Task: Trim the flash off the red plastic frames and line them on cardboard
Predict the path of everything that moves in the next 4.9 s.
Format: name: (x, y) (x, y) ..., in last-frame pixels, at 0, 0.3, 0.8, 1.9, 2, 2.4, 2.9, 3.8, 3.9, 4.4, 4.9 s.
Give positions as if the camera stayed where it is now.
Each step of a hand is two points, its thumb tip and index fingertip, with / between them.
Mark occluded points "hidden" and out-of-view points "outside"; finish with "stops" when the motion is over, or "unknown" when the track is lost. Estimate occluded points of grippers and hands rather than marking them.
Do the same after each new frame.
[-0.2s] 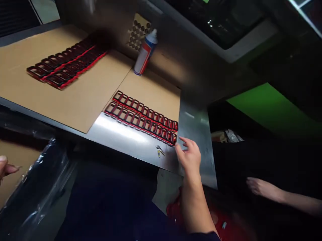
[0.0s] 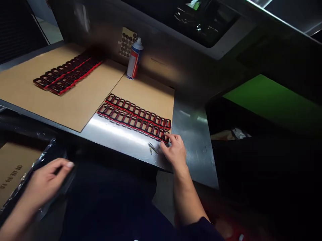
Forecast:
red and black plastic frame: (167, 137) (165, 137) (148, 154) (139, 193) (137, 191) (126, 177) (127, 173) (126, 173) (126, 173) (127, 175) (129, 179)
red and black plastic frame: (161, 135) (161, 134) (144, 154) (126, 193) (125, 190) (112, 175) (114, 174) (115, 174) (116, 174) (117, 177) (118, 180)
left hand: (70, 163)/(72, 166) (120, 173)/(122, 171) (134, 162)/(139, 155) (143, 203)/(139, 190) (141, 200)/(135, 188) (124, 183)/(128, 168) (123, 181)/(129, 165) (127, 187)/(132, 156) (127, 186)/(132, 156) (124, 185)/(131, 155) (129, 197)/(129, 160)
right hand: (163, 141)/(164, 134) (161, 138)/(162, 132) (145, 163)/(146, 160) (132, 215)/(139, 178) (129, 213)/(137, 175) (117, 183)/(126, 162) (137, 174)/(130, 173) (128, 179)/(126, 180) (128, 178)/(127, 181) (126, 183)/(131, 172) (133, 180)/(129, 172)

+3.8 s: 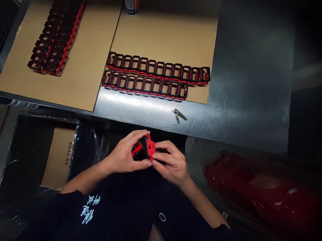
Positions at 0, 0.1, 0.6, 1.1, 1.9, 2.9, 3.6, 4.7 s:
red and black plastic frame: (148, 148) (148, 148) (150, 151) (153, 156) (151, 152) (150, 150) (151, 152) (150, 155)
red and black plastic frame: (137, 150) (137, 150) (139, 154) (140, 158) (140, 154) (139, 152) (141, 154) (138, 155)
metal nail clipper: (179, 115) (179, 115) (179, 115) (179, 115) (179, 115) (179, 115) (161, 160) (178, 113)
left hand: (151, 163)/(151, 131) (151, 161)/(152, 131) (148, 160)/(149, 132) (155, 172)/(145, 142) (152, 163)/(156, 136) (152, 164)/(153, 135) (151, 165)/(154, 137) (150, 172)/(151, 140)
right hand: (152, 156)/(149, 158) (151, 155)/(150, 158) (149, 160)/(153, 148) (157, 157)/(151, 148) (156, 150)/(153, 146) (173, 126)/(186, 113) (163, 167)/(162, 160) (154, 153)/(154, 152)

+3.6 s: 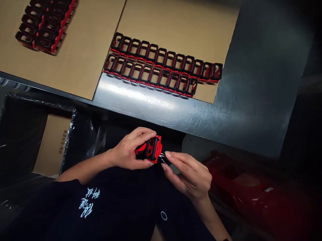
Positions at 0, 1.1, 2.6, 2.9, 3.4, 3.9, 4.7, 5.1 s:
red and black plastic frame: (154, 149) (152, 151) (147, 159) (147, 160) (148, 161) (146, 159) (145, 150) (144, 148)
red and black plastic frame: (141, 149) (137, 150) (136, 159) (136, 159) (137, 160) (136, 157) (134, 149) (133, 149)
metal nail clipper: (164, 157) (181, 110) stops
left hand: (152, 161)/(160, 133) (150, 168)/(155, 136) (148, 166)/(153, 148) (148, 170)/(153, 148) (149, 172)/(156, 148) (149, 176)/(153, 144) (146, 170)/(147, 134) (146, 167)/(145, 132)
right hand: (165, 163)/(165, 157) (156, 149)/(155, 148) (149, 154)/(144, 157) (151, 156)/(144, 158) (149, 156)/(147, 162) (155, 159)/(144, 152) (147, 164)/(145, 156) (145, 160)/(146, 153)

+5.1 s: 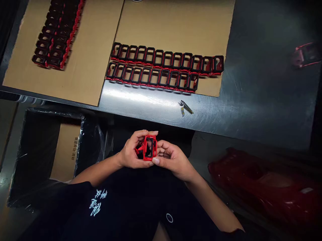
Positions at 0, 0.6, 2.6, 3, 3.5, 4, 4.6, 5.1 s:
red and black plastic frame: (149, 148) (150, 145) (57, 134) hidden hidden hidden hidden hidden
red and black plastic frame: (139, 149) (138, 146) hidden (127, 132) (154, 144) (158, 148) (157, 151) (155, 147)
left hand: (154, 167)/(149, 132) (149, 160)/(146, 132) (63, 124)/(67, 125) (121, 124)/(132, 119) (151, 141)/(157, 129) (153, 150)/(161, 134) (155, 164)/(162, 136) (150, 155)/(157, 132)
right hand: (152, 160)/(152, 153) (151, 156)/(156, 147) (132, 138)/(136, 137) (120, 148)/(128, 144) (147, 155)/(150, 156) (151, 158)/(153, 158) (164, 161)/(160, 154) (156, 154)/(157, 156)

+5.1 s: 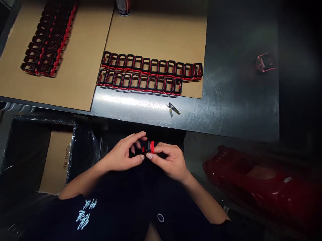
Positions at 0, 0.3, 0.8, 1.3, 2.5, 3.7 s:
left hand: (142, 156)/(147, 133) (147, 158)/(145, 137) (149, 158)/(147, 134) (146, 157)/(148, 132) (142, 154)/(149, 132) (141, 156)/(151, 135)
right hand: (148, 154)/(148, 156) (148, 153)/(146, 157) (146, 153)/(144, 156) (151, 150)/(145, 151) (148, 147)/(146, 145) (150, 150)/(147, 148)

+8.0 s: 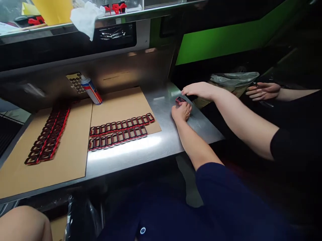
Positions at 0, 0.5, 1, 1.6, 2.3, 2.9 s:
red and black plastic frame: (143, 132) (143, 132) (143, 132) (140, 154) (139, 181) (142, 179)
red and black plastic frame: (138, 133) (138, 133) (138, 133) (136, 157) (128, 179) (130, 182)
right hand: (176, 106)/(180, 103) (151, 125)/(148, 117) (148, 134)/(144, 127) (140, 161)/(138, 160) (137, 195)/(131, 167) (140, 190)/(135, 167)

